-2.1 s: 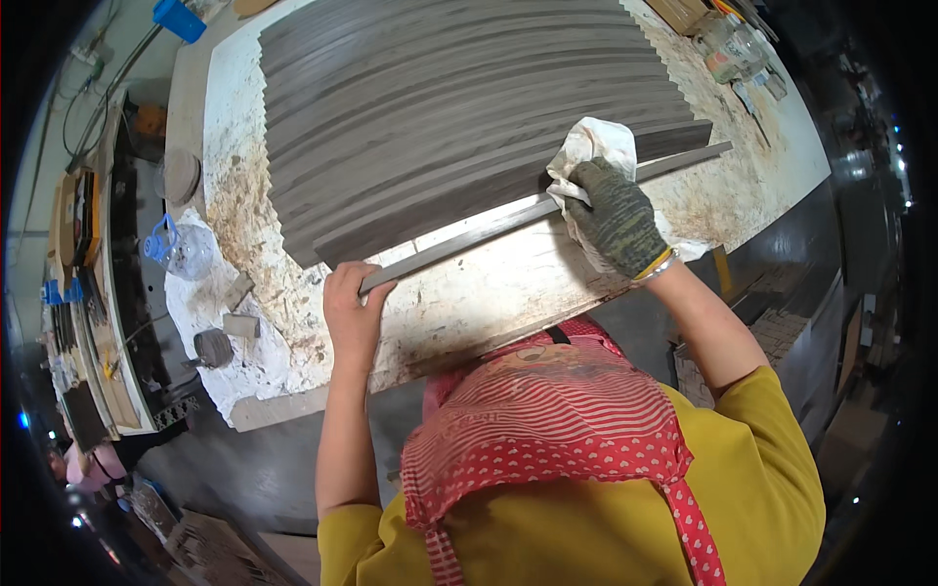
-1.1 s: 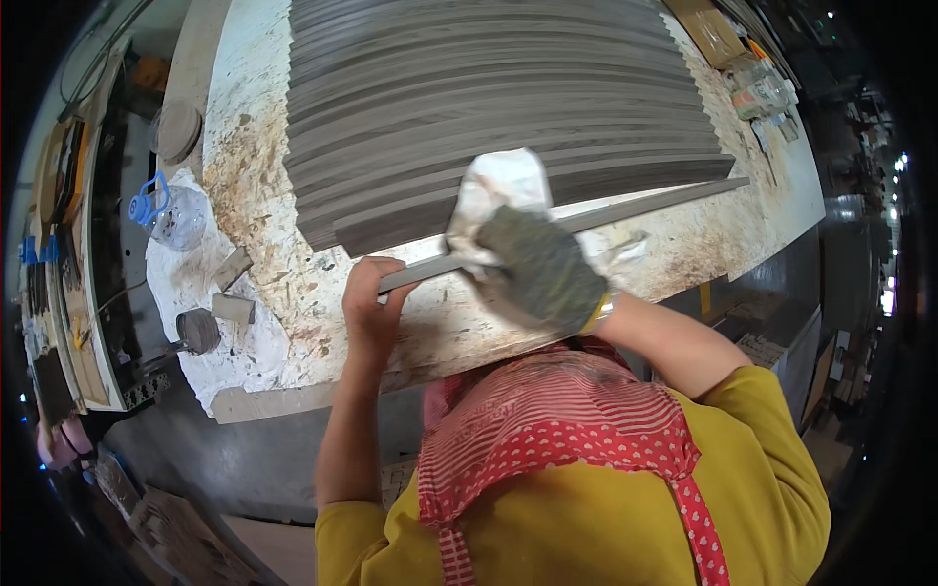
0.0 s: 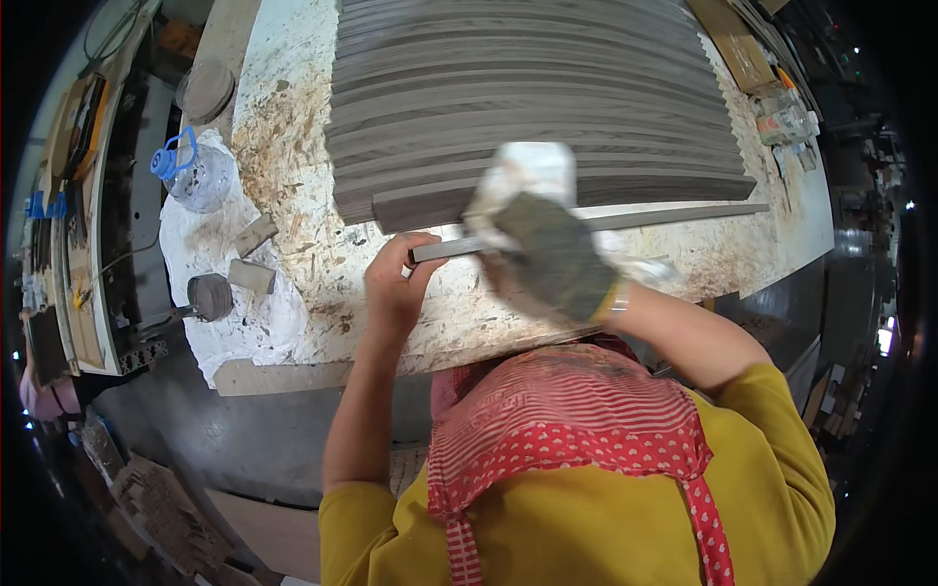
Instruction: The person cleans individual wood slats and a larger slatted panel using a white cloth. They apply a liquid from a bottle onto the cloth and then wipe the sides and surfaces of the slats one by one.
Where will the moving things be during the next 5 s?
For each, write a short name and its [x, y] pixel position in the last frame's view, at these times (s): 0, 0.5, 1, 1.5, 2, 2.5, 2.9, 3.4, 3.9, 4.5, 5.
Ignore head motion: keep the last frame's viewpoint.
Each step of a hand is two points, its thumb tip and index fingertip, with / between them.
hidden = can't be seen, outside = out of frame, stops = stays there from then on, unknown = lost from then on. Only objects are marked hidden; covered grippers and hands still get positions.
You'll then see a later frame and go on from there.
white cloth: [523, 182] [529, 183] [518, 180] [533, 177] [647, 176] [501, 175] [537, 169] [501, 172] [507, 183] [503, 184] [558, 173]
long gray wood slat: [583, 226] [591, 225] [593, 224] [593, 222] [586, 222] [592, 222] [585, 222] [594, 222] [604, 218] [599, 218] [592, 221]
right hand: [499, 250]/[491, 225] [510, 252]/[509, 233] [503, 252]/[499, 218] [507, 253]/[498, 226] [607, 217]/[609, 193] [500, 249]/[493, 230] [524, 244]/[516, 224] [498, 248]/[488, 220] [517, 265]/[514, 240] [534, 251]/[513, 238] [578, 238]/[565, 227]

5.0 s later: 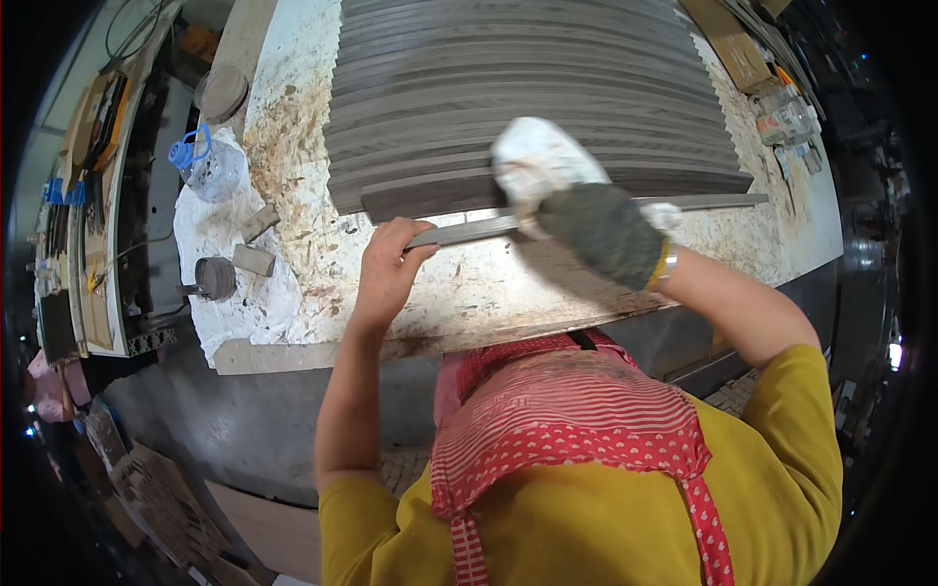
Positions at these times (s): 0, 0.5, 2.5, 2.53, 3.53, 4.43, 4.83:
white cloth: [542, 167] [589, 170] [642, 165] [625, 162] [584, 168] [629, 171] [588, 170]
long gray wood slat: [577, 214] [594, 213] [573, 230] stops
long gray wood slat: [563, 183] hidden [576, 195] stops
left hand: [429, 249]/[427, 235] [418, 254]/[413, 241] [447, 254]/[439, 214] [465, 253]/[455, 212] [477, 249]/[455, 225] stops
right hand: [563, 230]/[550, 220] [585, 231]/[588, 211] [631, 193]/[626, 174] [618, 196]/[613, 177] [552, 229]/[555, 205] [611, 229]/[612, 205] [552, 229]/[554, 202]

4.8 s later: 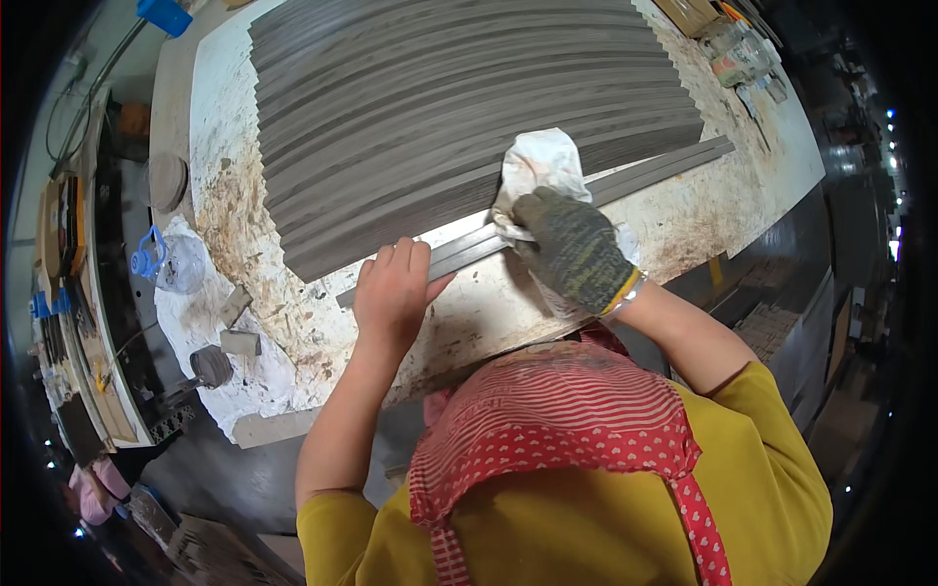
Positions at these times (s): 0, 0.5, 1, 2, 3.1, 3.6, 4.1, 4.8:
white cloth: [539, 176] [502, 180] [515, 179] [723, 186] [701, 154] [627, 145] [661, 143] [644, 141]
long gray wood slat: [536, 226] [542, 224] [553, 211] [572, 211] [569, 233] stops
long gray wood slat: [532, 214] [539, 211] [556, 197] [584, 193] [578, 192] [561, 200] [561, 202] [576, 196]
left hand: [449, 277]/[419, 262] [447, 281]/[419, 265] [434, 285]/[408, 270] [516, 245]/[490, 219] [507, 223]/[491, 212] [503, 236]/[485, 224] [505, 236]/[491, 225] [491, 241]/[477, 228]
right hand: [515, 247]/[510, 219] [494, 252]/[482, 231] [512, 245]/[496, 218] [729, 138]/[733, 131] [694, 187]/[696, 167] [614, 192]/[609, 171] [626, 197]/[626, 171] [640, 185]/[637, 162]

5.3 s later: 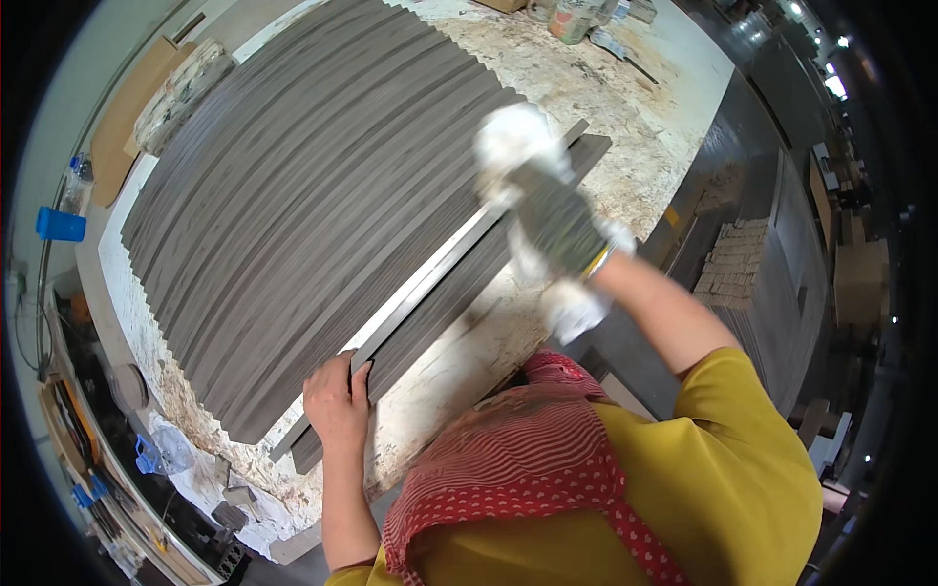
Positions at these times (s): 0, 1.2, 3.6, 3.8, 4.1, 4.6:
white cloth: [520, 155] [450, 230] [499, 150] [569, 123] [654, 180] [551, 141]
long gray wood slat: [438, 268] [433, 295] [428, 269] [438, 261] [458, 245] [464, 253]
left hand: [371, 362]/[356, 350] [380, 367]/[364, 347] [357, 369]/[344, 359] [357, 365]/[344, 353] [377, 358]/[358, 334] [424, 304]/[413, 287]
right hand: [534, 196]/[526, 176] [462, 290]/[437, 271] [478, 184]/[468, 168] [554, 131]/[540, 125] [650, 128]/[650, 113] [535, 201]/[534, 153]

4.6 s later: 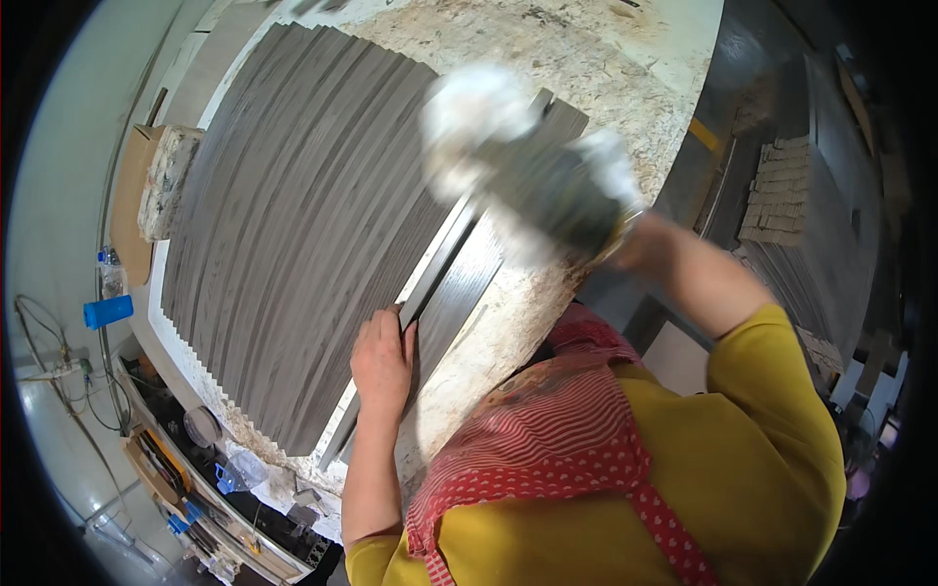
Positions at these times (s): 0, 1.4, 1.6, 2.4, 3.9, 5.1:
white cloth: [481, 132] [481, 119] [437, 180] [599, 120] [382, 265] [603, 239]
long gray wood slat: [440, 267] [430, 280] [428, 287] [428, 287] [398, 345] [388, 343]
left hand: [412, 327]/[397, 313] [419, 328]/[404, 321] [420, 325]/[406, 321] [420, 319]/[404, 316] [380, 398]/[367, 403] [405, 433]/[342, 411]
right hand: [481, 207]/[467, 152] [483, 185]/[469, 178] [468, 245]/[424, 223] [554, 80]/[546, 57] [421, 303]/[408, 296] [591, 224]/[586, 208]

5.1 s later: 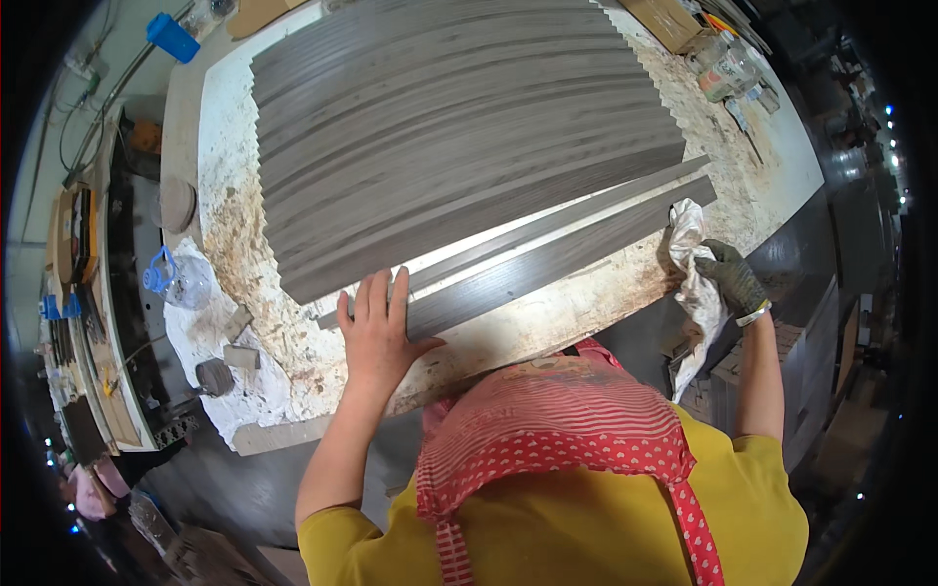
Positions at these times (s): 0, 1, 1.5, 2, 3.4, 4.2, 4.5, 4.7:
white cloth: [693, 278] [698, 256] [578, 300] [545, 281] [732, 317] [696, 154] [723, 194] [749, 228]
long gray wood slat: [539, 268] [539, 235] [541, 253] [532, 241] [572, 241] stops
long gray wood slat: [516, 239] [541, 216] [549, 226] [533, 226] [564, 232] stops
panel of gray wood slats: [457, 129] [457, 129] [470, 114] [484, 121] [541, 135] stops
left hand: [433, 343]/[402, 274] [388, 257]/[366, 226] [323, 21]/[302, 16] [345, 35]/[325, 48] [496, 197]/[498, 199] [566, 255]/[558, 197] [562, 255]/[558, 197] [601, 255]/[605, 208]
right hand: [697, 261]/[691, 253] [720, 267]/[711, 240] [552, 270]/[545, 257] [528, 250]/[516, 243] [752, 292]/[738, 268] [674, 191]/[672, 178] [713, 189]/[710, 176] [763, 220]/[758, 208]

